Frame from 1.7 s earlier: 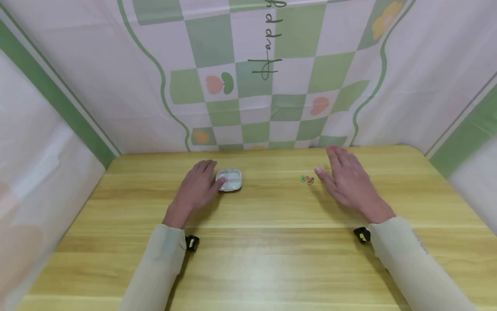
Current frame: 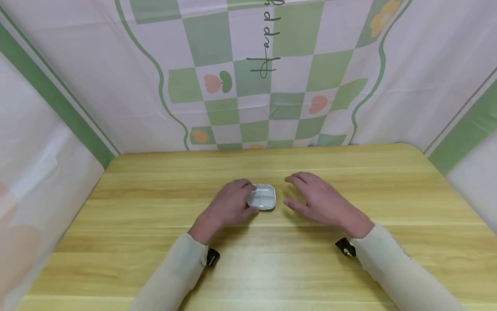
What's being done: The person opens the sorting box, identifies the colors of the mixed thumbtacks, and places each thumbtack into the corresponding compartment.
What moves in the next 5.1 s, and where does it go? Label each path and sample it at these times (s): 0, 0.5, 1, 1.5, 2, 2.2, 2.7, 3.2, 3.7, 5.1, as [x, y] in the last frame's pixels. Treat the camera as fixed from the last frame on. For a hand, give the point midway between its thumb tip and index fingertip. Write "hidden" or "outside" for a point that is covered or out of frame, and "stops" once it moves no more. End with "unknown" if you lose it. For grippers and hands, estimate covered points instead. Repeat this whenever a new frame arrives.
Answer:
small white four-compartment box with clear lid: [262, 198] [270, 204] [275, 210] [274, 210] [271, 209] [270, 209] [270, 210] [271, 210] [272, 209] [277, 211]
left hand: [267, 199] [275, 205] [281, 210] [277, 210] [276, 211] stops
right hand: [295, 191] [289, 207] [288, 211] [289, 213] [287, 216] [284, 217] [285, 218] [287, 218] [289, 218] [289, 205]

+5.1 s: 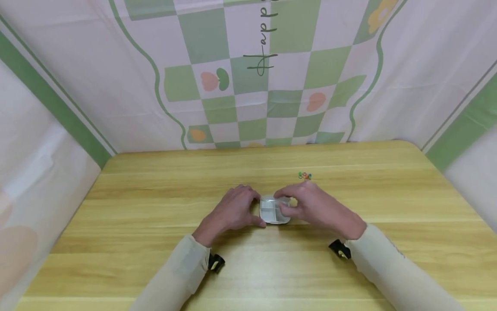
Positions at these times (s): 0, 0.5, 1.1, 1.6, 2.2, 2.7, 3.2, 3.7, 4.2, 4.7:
small white four-compartment box with clear lid: [275, 210] [275, 209] [275, 210] [275, 209] [276, 210] [276, 209] [271, 203] stops
left hand: [274, 214] [274, 214] [274, 214] [274, 213] [275, 212] [278, 209] [274, 204] stops
right hand: [287, 203] [288, 191] [289, 184] [289, 184] [289, 182] [291, 182] [301, 174] [313, 169] [318, 179] [316, 183]

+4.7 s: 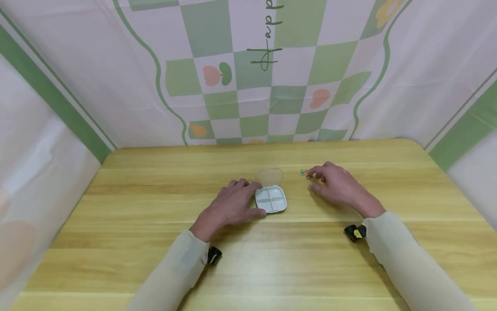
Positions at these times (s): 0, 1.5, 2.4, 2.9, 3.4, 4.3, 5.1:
reddish thumbtack: [308, 177] [307, 176] [307, 173] [306, 172] [299, 175] [284, 185] [279, 190]
right hand: [319, 181] [318, 176] [320, 173] [319, 173] [311, 176] [297, 187] [290, 192]

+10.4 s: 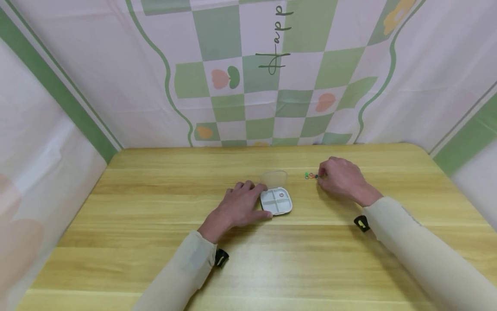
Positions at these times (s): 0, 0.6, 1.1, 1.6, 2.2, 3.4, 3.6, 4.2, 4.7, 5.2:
green thumbtack: [318, 176] [316, 176] [316, 175] [315, 175] [309, 177] [293, 191] [291, 194] [287, 199] stops
right hand: [331, 178] [329, 178] [329, 177] [328, 177] [321, 179] [303, 195] [301, 197] [298, 203] stops

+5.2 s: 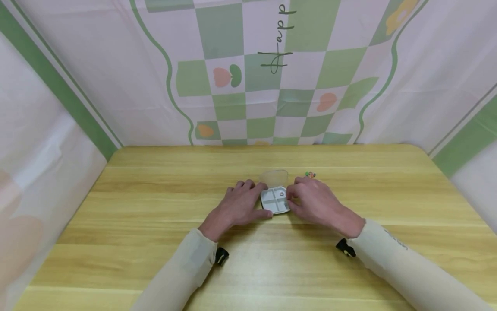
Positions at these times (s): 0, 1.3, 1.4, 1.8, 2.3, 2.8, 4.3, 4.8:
right hand: [298, 202] [308, 197] [309, 196] [315, 191] [320, 185] [322, 179] stops

